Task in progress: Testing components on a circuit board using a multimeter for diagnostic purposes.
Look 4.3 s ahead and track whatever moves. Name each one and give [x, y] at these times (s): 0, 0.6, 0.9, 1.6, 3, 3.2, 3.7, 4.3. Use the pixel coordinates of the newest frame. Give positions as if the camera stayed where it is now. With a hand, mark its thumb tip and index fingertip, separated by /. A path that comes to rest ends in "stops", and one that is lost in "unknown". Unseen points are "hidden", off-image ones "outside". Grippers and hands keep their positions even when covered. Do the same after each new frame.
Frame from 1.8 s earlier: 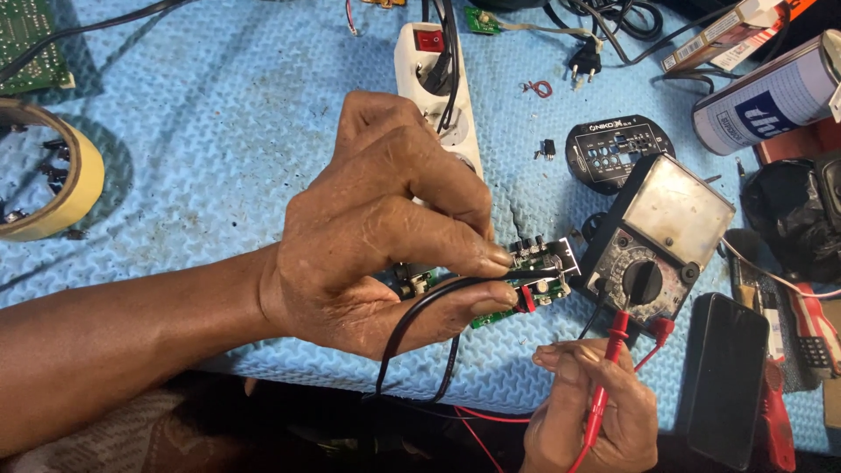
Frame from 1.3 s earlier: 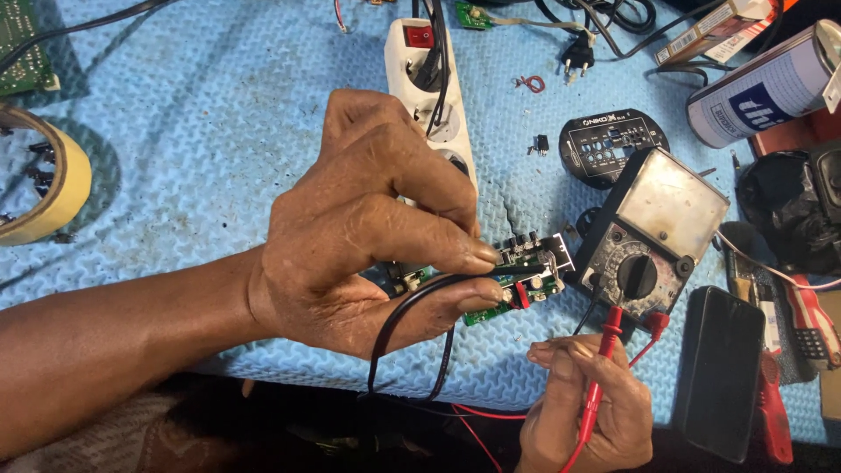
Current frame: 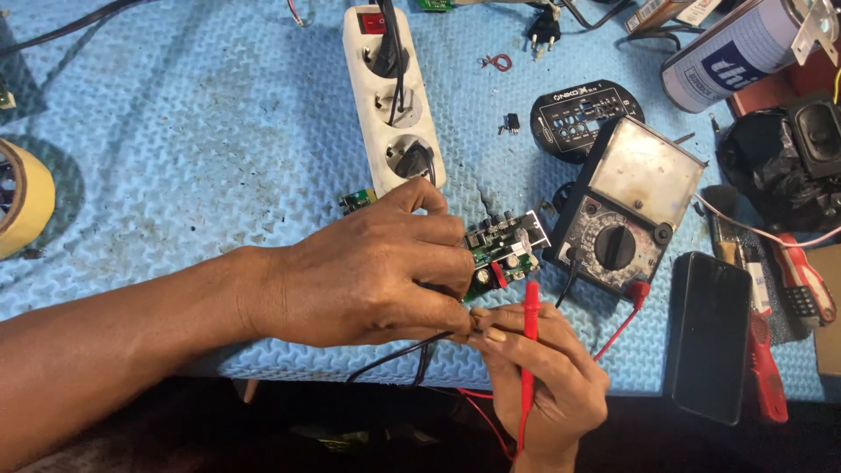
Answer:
narrow green circuit board: [360, 202] [383, 271] [378, 263] [379, 263] [402, 274] [449, 284] [446, 299] [441, 290]
red multimeter probe: [530, 335] [552, 334] [567, 347] [560, 340] [553, 329] [544, 322] [555, 324] [543, 323]
left hand: [475, 330]/[458, 325] [341, 261]/[371, 219] [339, 275]/[367, 214] [358, 266]/[372, 209] [352, 270]/[342, 273] [394, 285]/[392, 285] [392, 314]/[401, 312] [386, 292]/[389, 301]
right hand: [466, 337]/[487, 336] [520, 328]/[512, 327] [515, 339]/[526, 345] [514, 320]/[514, 331] [508, 320]/[515, 325] [486, 311]/[506, 314] [498, 314]/[521, 313] [488, 311]/[506, 309]

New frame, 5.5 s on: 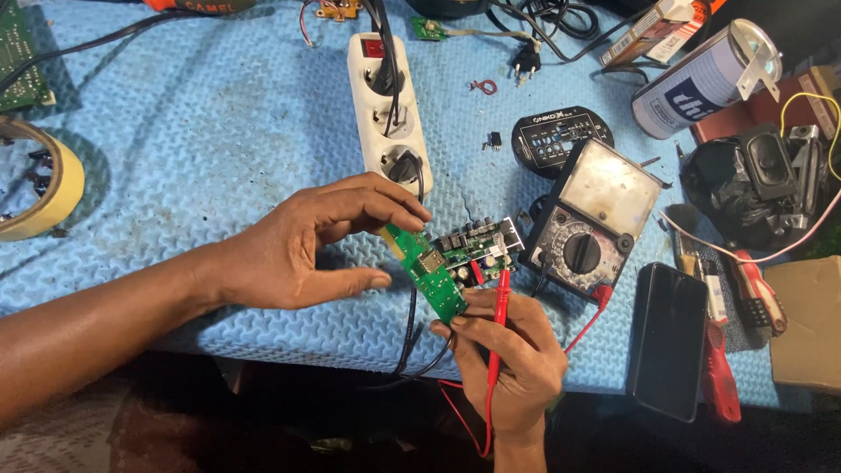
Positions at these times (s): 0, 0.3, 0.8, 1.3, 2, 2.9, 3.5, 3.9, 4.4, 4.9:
red multimeter probe: [498, 323] [495, 327] [494, 326] [492, 327] [480, 327] stops
left hand: [387, 278]/[416, 231] [391, 261]/[419, 226] [392, 261]/[421, 220] [393, 258]/[422, 217] [392, 253]/[428, 213] [392, 254]/[430, 217] stops
right hand: [438, 321]/[457, 324] [433, 328]/[454, 324] [437, 325]/[455, 322] [432, 328]/[453, 326] [429, 335]/[443, 340] stops

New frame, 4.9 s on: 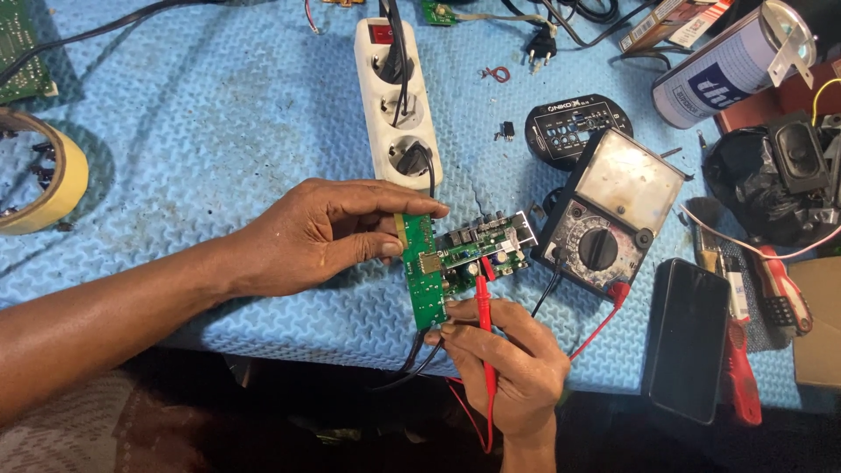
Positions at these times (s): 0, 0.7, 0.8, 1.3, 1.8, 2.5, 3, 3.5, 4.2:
left hand: [402, 246]/[439, 213] [401, 249]/[438, 215] [402, 249]/[441, 214] [400, 249]/[436, 206] [397, 246]/[437, 207] [392, 244]/[437, 204] [396, 244]/[430, 200] stops
right hand: [437, 330]/[451, 333] [437, 332]/[451, 336] [436, 332]/[452, 336] [435, 331]/[453, 335] [445, 328]/[455, 332] [450, 325]/[458, 329] [454, 323]/[462, 326] [455, 319]/[467, 322] [446, 329]/[457, 327]

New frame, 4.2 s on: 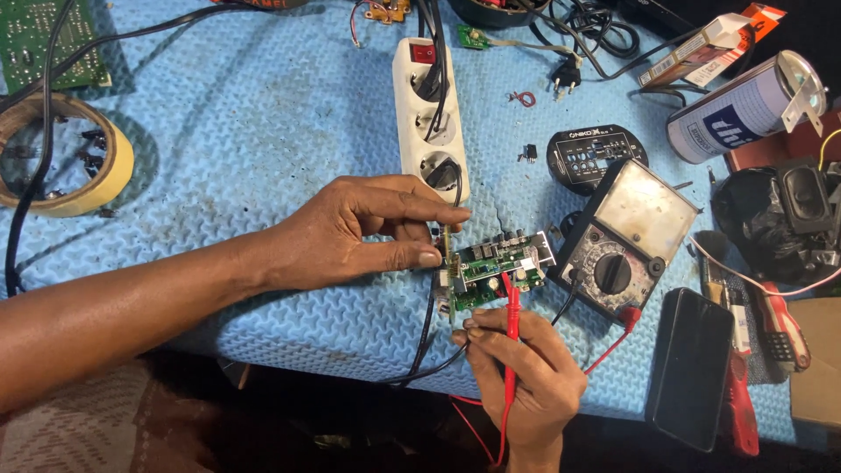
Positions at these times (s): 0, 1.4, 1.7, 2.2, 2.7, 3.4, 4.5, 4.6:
narrow green circuit board: [447, 271] [449, 275] [450, 276] [452, 278] [445, 281] [510, 208] [482, 202] [484, 205]
red multimeter probe: [513, 342] [511, 341] [512, 342] [516, 350] [636, 359] [692, 232] [663, 191] [673, 190]
left hand: [431, 259]/[464, 217] [429, 248]/[463, 225] [427, 247]/[464, 223] [429, 258]/[462, 226] [421, 258]/[457, 227] [492, 174]/[526, 137] [463, 169]/[496, 136] [463, 172]/[499, 138]
right hand: [465, 338]/[477, 337] [464, 340]/[476, 337] [460, 339]/[476, 339] [464, 342]/[480, 345] [611, 363]/[608, 352] [654, 222]/[648, 217] [662, 200]/[648, 187] [674, 200]/[659, 184]

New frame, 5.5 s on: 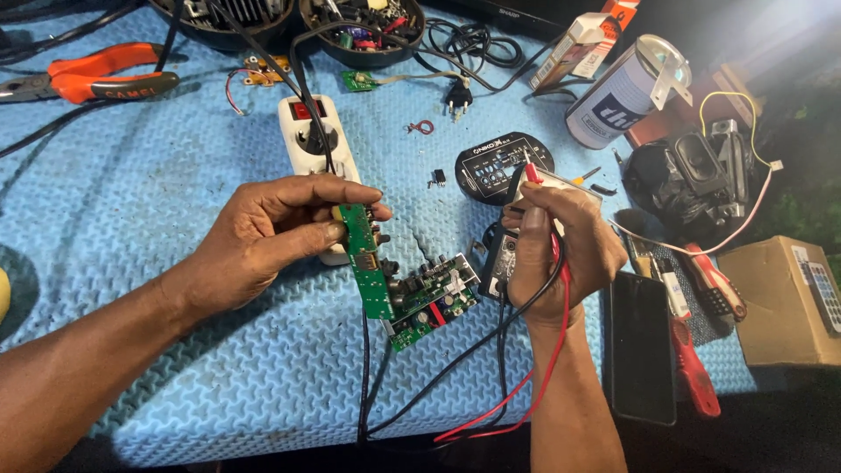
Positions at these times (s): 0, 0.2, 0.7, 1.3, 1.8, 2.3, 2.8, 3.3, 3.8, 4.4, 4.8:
narrow green circuit board: [367, 260] [370, 260] [370, 261] [370, 263] [373, 264] [387, 263] [389, 262] [389, 263] [390, 263] [396, 264] [398, 269]
red multimeter probe: [545, 208] [541, 209] [537, 208] [533, 209] [508, 197] [455, 233] stops
black multimeter probe: [516, 188] [514, 186] [512, 186] [509, 189] [466, 208] [425, 227] stops
left hand: [339, 234]/[374, 197] [341, 238]/[374, 200] [341, 237]/[374, 199] [341, 235]/[375, 205] [341, 236]/[375, 205] [359, 237]/[386, 208] [364, 239]/[384, 212] [366, 240]/[385, 212] [365, 240]/[383, 211] [366, 251]/[387, 213] [367, 256]/[391, 216]
right hand: [540, 208]/[527, 196] [532, 207]/[521, 196] [531, 204]/[519, 196] [523, 206]/[512, 198] [486, 200]/[470, 187] [409, 251]/[413, 235] [407, 250]/[411, 236] [407, 250]/[411, 235] [408, 250]/[415, 238] [410, 243]/[418, 236] [414, 245]/[419, 241]

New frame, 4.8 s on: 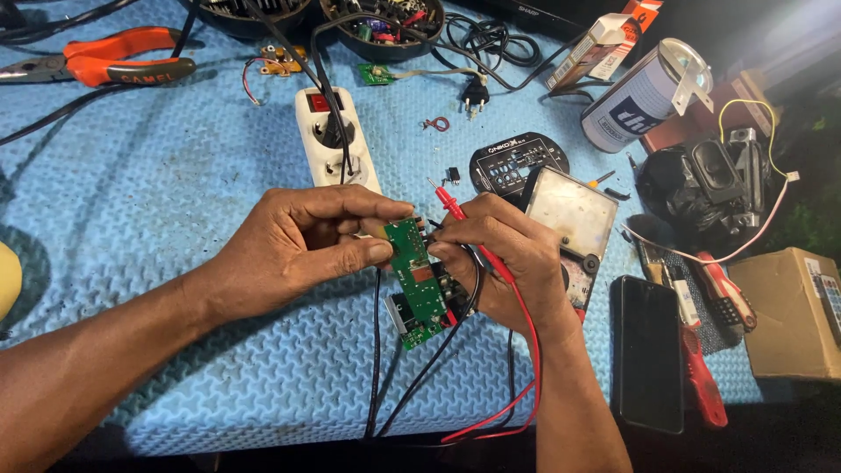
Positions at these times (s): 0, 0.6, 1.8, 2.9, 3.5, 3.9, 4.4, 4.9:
narrow green circuit board: [415, 268] [418, 271] [424, 212] [424, 213] [423, 214] [421, 214] [417, 208] [415, 207]
red multimeter probe: [473, 233] [471, 235] [527, 209] [529, 210] [528, 213] stops
black multimeter probe: [443, 230] [442, 234] [495, 201] [494, 200] [494, 202] stops
left hand: [384, 253]/[410, 213] [388, 278]/[421, 235] [379, 233]/[385, 204] [379, 228]/[385, 203] [381, 230]/[387, 204] [380, 227]/[385, 201] [368, 213]/[378, 190] [372, 215]/[378, 188]
right hand: [431, 244]/[437, 240] [433, 246]/[437, 244] [473, 207]/[489, 204] [471, 211]/[490, 210] [469, 217]/[492, 212] [467, 217]/[490, 213] [465, 225]/[489, 218] [463, 226]/[486, 218]

